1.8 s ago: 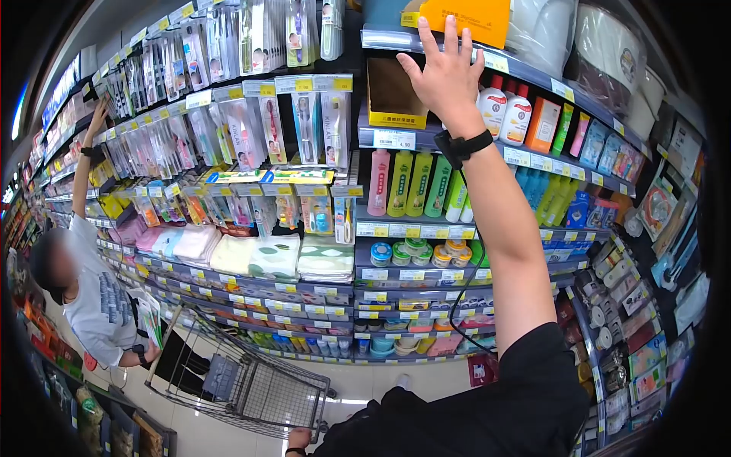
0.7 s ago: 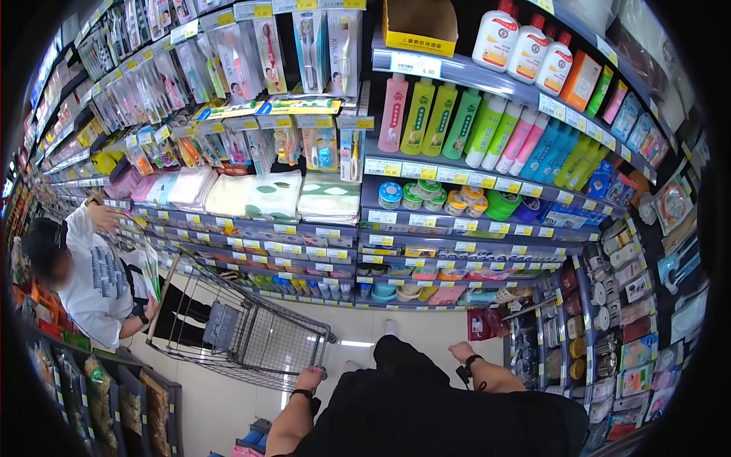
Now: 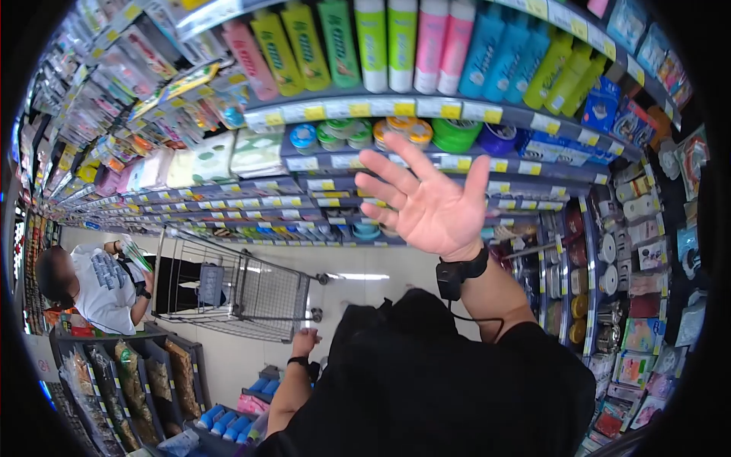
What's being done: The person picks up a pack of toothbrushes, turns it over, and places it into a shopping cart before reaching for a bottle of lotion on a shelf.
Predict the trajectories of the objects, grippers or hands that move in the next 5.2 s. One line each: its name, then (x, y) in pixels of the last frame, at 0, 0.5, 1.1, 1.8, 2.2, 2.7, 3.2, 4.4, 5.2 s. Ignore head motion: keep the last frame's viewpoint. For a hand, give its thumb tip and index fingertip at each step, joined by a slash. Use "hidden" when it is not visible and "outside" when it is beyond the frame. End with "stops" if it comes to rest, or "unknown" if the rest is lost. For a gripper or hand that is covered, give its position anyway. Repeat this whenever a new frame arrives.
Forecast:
left hand: (314, 330)/(316, 334) (376, 285)/(373, 286) (496, 275)/(474, 268) (348, 178)/(361, 202) (412, 200)/(404, 204) (348, 342)/(343, 345) (360, 283)/(358, 292) (376, 302)/(372, 308) (381, 302)/(376, 307)
right hand: (482, 154)/(385, 142) (562, 159)/(501, 123) (523, 207)/(531, 143) (398, 301)/(411, 281) (404, 272)/(411, 268) (478, 267)/(480, 267) (454, 246)/(457, 247) (459, 251)/(460, 254) (456, 261)/(459, 265)

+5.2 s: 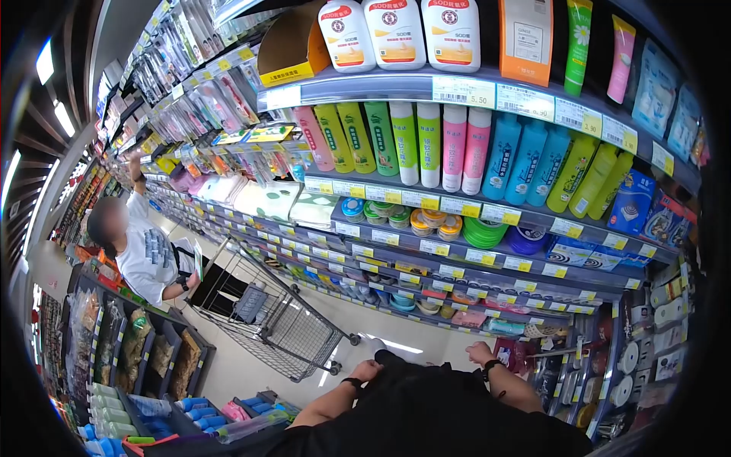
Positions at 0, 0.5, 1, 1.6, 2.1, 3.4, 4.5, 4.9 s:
left hand: (384, 366)/(378, 369) (383, 367)/(377, 369) (383, 334)/(378, 340) (377, 372)/(375, 373) (390, 356)/(386, 358) (384, 361)/(380, 363) (381, 364)/(377, 367) (370, 362)/(367, 365)

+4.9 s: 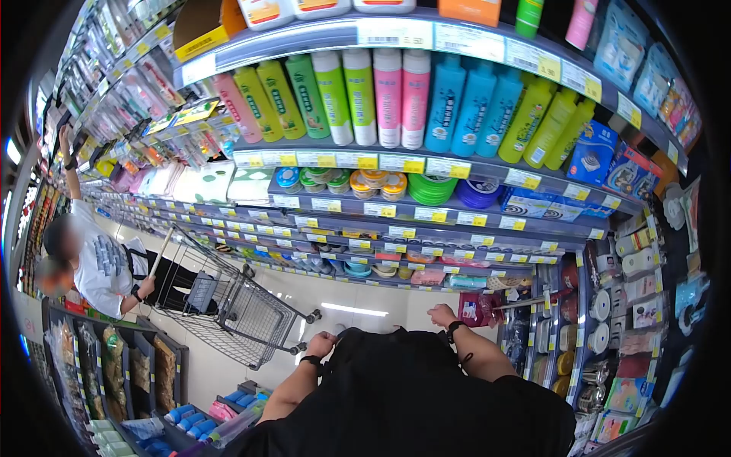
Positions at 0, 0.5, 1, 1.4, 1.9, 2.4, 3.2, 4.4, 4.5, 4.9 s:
left hand: (335, 336)/(332, 340) (304, 334)/(303, 338) (266, 344)/(267, 345) (256, 336)/(259, 338) (237, 320)/(241, 324) (221, 292)/(225, 296) (226, 326)/(228, 329) stops
right hand: (429, 312)/(431, 319) (403, 303)/(406, 307) (350, 303)/(354, 307) (349, 294)/(353, 297) (298, 273)/(307, 277) (273, 270)/(279, 273) (271, 279)/(281, 282) (269, 291)/(277, 295) stops

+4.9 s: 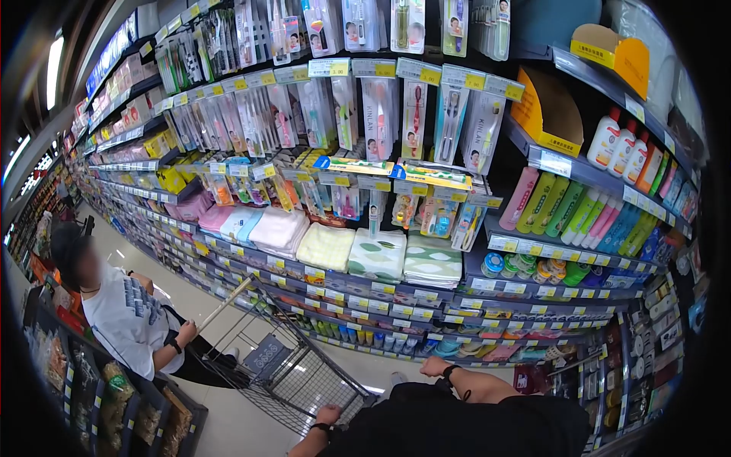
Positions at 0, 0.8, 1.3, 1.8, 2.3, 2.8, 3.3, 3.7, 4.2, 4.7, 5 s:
metal wire shopping cart: (286, 368) (284, 368) (283, 367) (283, 364) (289, 359) (292, 349) (293, 347) (290, 348) (281, 354) stops
left hand: (339, 409)/(338, 412) (341, 422)/(336, 422) (344, 428)/(341, 431) (345, 397)/(346, 399) (348, 402)/(347, 404) (351, 372)/(350, 375) (356, 371)/(356, 375) (349, 385)/(349, 388) (329, 399)/(329, 402) (326, 403)/(326, 407) (323, 398)/(323, 400)
right hand: (421, 372)/(428, 375) (426, 371)/(433, 374) (434, 364)/(442, 366) (428, 351)/(436, 352) (439, 343)/(445, 345) (440, 334)/(447, 336) (440, 332)/(448, 336) (433, 338)/(439, 343) (416, 363)/(423, 364) (419, 373)/(425, 377) (420, 375)/(427, 377)

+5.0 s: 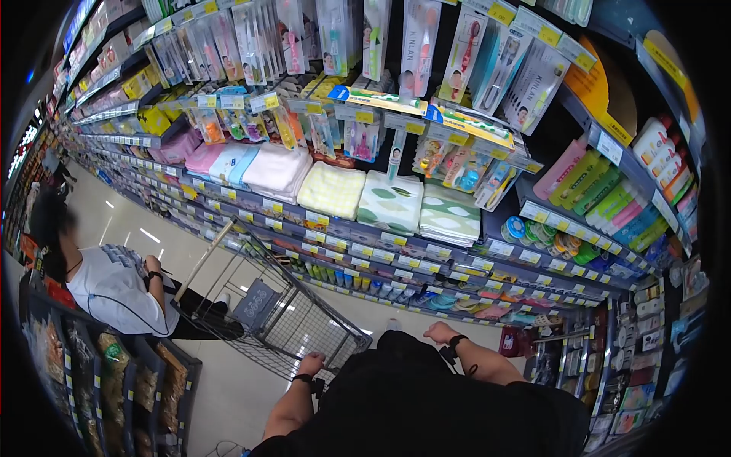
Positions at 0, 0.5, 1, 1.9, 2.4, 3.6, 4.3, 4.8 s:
left hand: (323, 357)/(323, 358) (322, 359)/(322, 361) (323, 360)/(322, 361) (317, 360)/(318, 360) (320, 364)/(318, 364) (423, 358)/(403, 352) (436, 349)/(428, 349) (429, 364)/(424, 366)
right hand: (423, 335)/(430, 337) (420, 333)/(426, 336) (420, 334)/(425, 336) (419, 334)/(416, 334) (413, 330)/(419, 334) (495, 334)/(494, 331) (501, 314)/(506, 314) (505, 315)/(509, 316)

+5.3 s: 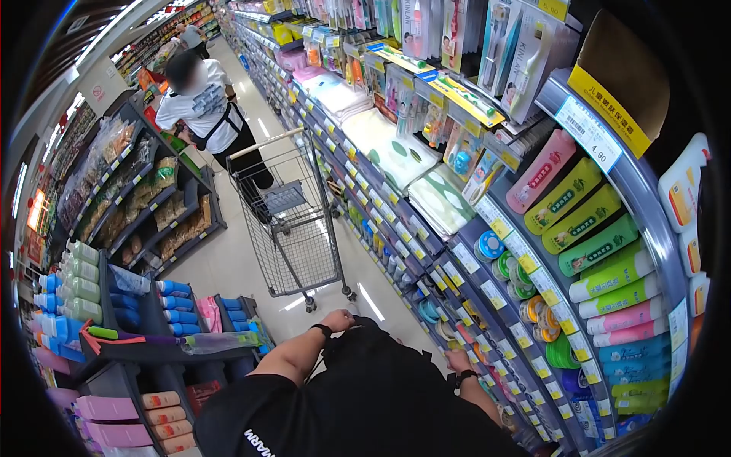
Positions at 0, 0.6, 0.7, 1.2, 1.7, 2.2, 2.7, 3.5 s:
left hand: (353, 322)/(350, 321) (351, 325)/(348, 323) (351, 325)/(348, 323) (349, 326)/(346, 324) (350, 326)/(346, 323) (350, 326)/(347, 326) (350, 324)/(346, 325) (338, 338)/(335, 338)
right hand: (446, 352)/(449, 357) (447, 354)/(450, 359) (447, 354)/(450, 359) (444, 355)/(449, 360) (445, 355)/(450, 360) (447, 354)/(447, 361) (444, 355)/(442, 361) (430, 371)/(430, 374)

